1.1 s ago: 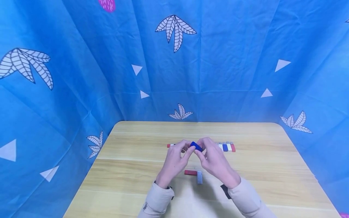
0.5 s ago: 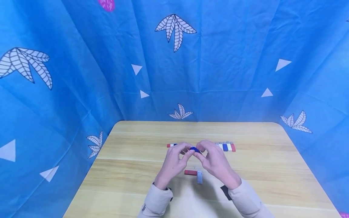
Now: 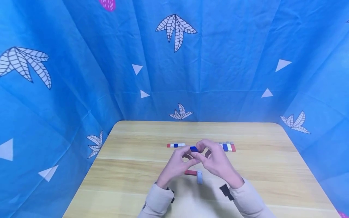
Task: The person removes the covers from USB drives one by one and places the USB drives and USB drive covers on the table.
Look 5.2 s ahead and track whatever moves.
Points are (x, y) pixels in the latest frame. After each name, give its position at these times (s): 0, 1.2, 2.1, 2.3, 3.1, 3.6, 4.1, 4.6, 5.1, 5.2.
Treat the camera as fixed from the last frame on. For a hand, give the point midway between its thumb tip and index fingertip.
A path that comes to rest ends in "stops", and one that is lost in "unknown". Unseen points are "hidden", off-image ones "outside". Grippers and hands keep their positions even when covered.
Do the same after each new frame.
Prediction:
blue USB drive: (196, 150) (198, 153) (199, 156) (198, 156) (213, 161) (216, 139) (211, 142) (210, 146) stops
blue USB cap: (192, 148) (192, 148) (193, 150) (193, 150) (152, 129) (164, 135) (166, 136) (168, 138) (170, 139) (171, 138)
left hand: (198, 158) (193, 151) (196, 153) (195, 153) (157, 130) (165, 136) (170, 140) (174, 145) (168, 138) (169, 137)
right hand: (192, 154) (194, 157) (196, 162) (196, 162) (214, 165) (215, 144) (211, 146) (211, 151) stops

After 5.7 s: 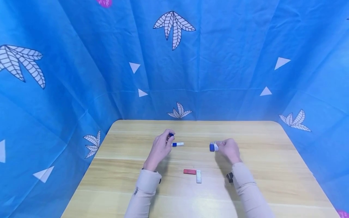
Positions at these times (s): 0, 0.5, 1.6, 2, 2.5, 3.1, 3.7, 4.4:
blue USB cap: (171, 135) (182, 134) (188, 143) stops
white USB cap: (199, 181) (199, 181) (199, 181) (199, 181) (199, 181) (199, 181) (198, 181) (199, 174)
left hand: (172, 135) (181, 134) (185, 144) (184, 143) (180, 137) (156, 146) (151, 155) (153, 154)
right hand: (218, 147) (219, 150) (214, 156) (216, 156) (216, 154) (198, 160) (196, 181) (199, 174)

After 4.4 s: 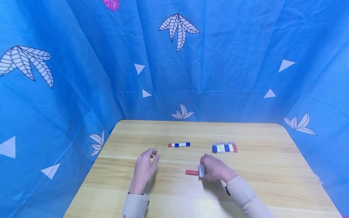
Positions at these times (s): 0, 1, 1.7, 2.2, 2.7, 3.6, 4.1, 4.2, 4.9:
white USB drive: (201, 170) (202, 149) (200, 149) (200, 153) (216, 147) (212, 143) (210, 147) stops
white USB cap: (201, 175) (201, 155) (194, 151) (194, 151) (186, 146) (172, 137) (175, 139) (175, 139) (186, 138)
left hand: (156, 155) (195, 149) (197, 153) (196, 156) unknown
right hand: (201, 175) (200, 153) (197, 151) (199, 157) (213, 151) (211, 147) (209, 153) (209, 153) (212, 152)

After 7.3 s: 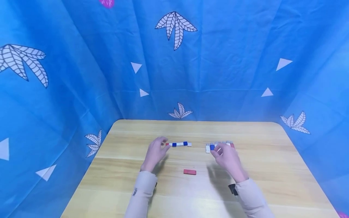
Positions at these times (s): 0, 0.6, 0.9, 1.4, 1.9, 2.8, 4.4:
red USB drive: (191, 172) (191, 172) (190, 172) (191, 165) (194, 151) (194, 157) (234, 141)
red USB cap: (185, 171) (185, 171) (185, 172) (186, 163) (188, 148) (188, 156) hidden
left hand: (167, 143) (155, 161) (154, 163) (158, 161) (178, 150) (191, 160) unknown
right hand: (211, 154) (190, 170) (189, 176) (191, 169) (193, 155) (190, 161) (231, 149)

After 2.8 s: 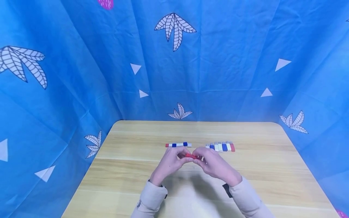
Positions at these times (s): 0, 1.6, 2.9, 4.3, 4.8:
red USB drive: (194, 157) (234, 141) (204, 144) (204, 147) (205, 147)
red USB cap: (188, 155) hidden (168, 143) (180, 146) (188, 138)
right hand: (190, 161) (231, 148) (203, 149) (204, 151) (213, 144)

